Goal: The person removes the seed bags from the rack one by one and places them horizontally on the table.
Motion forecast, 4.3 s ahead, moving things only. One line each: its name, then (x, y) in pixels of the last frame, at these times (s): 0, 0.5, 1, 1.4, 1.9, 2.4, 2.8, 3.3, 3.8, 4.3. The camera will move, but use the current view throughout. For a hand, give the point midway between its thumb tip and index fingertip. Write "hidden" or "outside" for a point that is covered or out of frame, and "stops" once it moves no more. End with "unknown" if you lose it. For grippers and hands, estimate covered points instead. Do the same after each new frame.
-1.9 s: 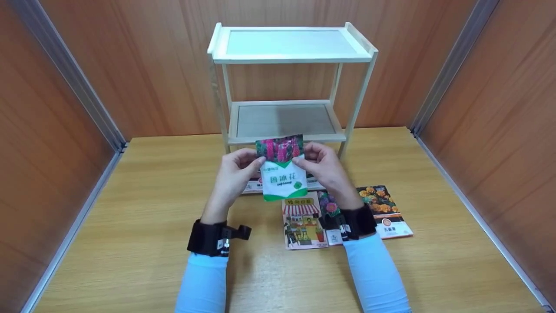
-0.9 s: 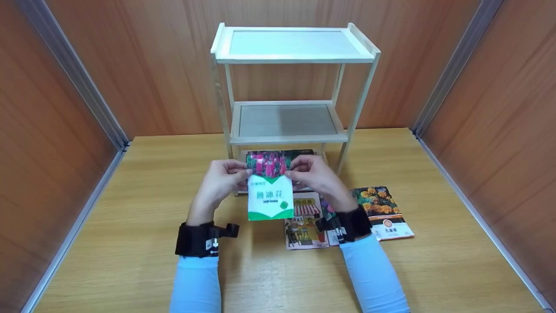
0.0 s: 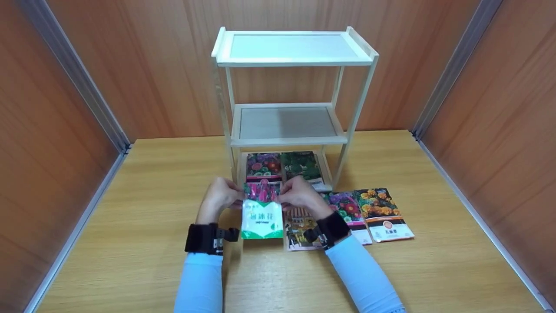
white and green seed bag with pink flowers: (262, 210) (265, 220) (265, 221) (265, 221) (266, 221) stops
left hand: (241, 196) (244, 207) (245, 207) (245, 209) (244, 207) (244, 207) (244, 206) (242, 203) (257, 183) (280, 172)
right hand: (273, 200) (275, 209) (277, 212) (278, 211) (279, 211) (279, 211) (282, 208) (286, 193) (290, 170) (294, 166)

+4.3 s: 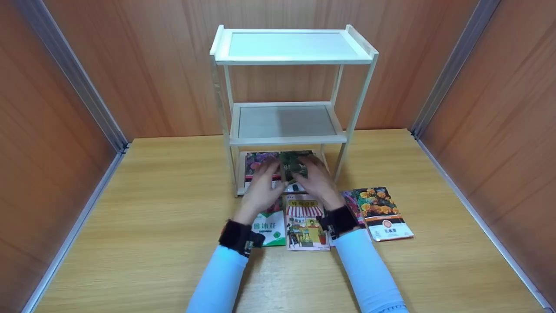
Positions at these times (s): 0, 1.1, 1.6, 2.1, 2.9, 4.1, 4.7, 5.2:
dark green cucumber seed bag: (296, 169) (299, 170) (299, 170) (301, 168) (292, 162) (284, 169) (281, 173) (273, 180)
left hand: (279, 172) (293, 186) (292, 188) (291, 187) (275, 167) (263, 167) (259, 168) (249, 174)
right hand: (293, 165) (302, 171) (305, 171) (311, 167) (303, 160) (294, 163) (291, 166) (286, 173)

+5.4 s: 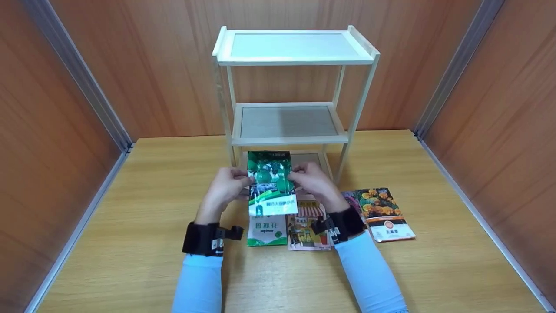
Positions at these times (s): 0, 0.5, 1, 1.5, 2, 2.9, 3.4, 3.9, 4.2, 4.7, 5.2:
dark green cucumber seed bag: (271, 183) (250, 189) (237, 195) (220, 204) (218, 213) (219, 224) (223, 224) (223, 225) (224, 225) (211, 219) (211, 219)
left hand: (249, 178) (232, 183) (219, 186) (205, 194) (201, 203) (204, 217) (206, 220) (206, 220) (206, 217) (216, 203) (257, 184)
right hand: (285, 176) (270, 183) (259, 189) (245, 199) (240, 207) (240, 217) (243, 214) (242, 216) (242, 217) (254, 200) (277, 177)

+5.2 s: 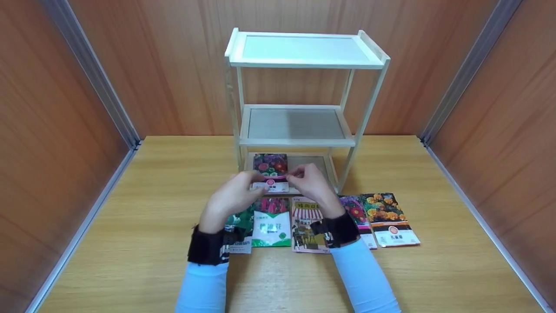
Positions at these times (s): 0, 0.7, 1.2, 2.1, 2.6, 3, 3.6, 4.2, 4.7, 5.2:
seed bag with multicolored flowers and pink stripe: (270, 173) (270, 173) (271, 173) (272, 173) (274, 173) (275, 171) (277, 169) (279, 170) (281, 174) (286, 177)
left hand: (264, 185) (269, 172) (266, 172) (266, 173) (266, 174) (267, 174) (260, 172) (261, 171) (262, 173) (265, 174)
right hand: (283, 178) (287, 175) (284, 176) (284, 176) (287, 175) (287, 174) (290, 173) (292, 175) (293, 175) (299, 170)

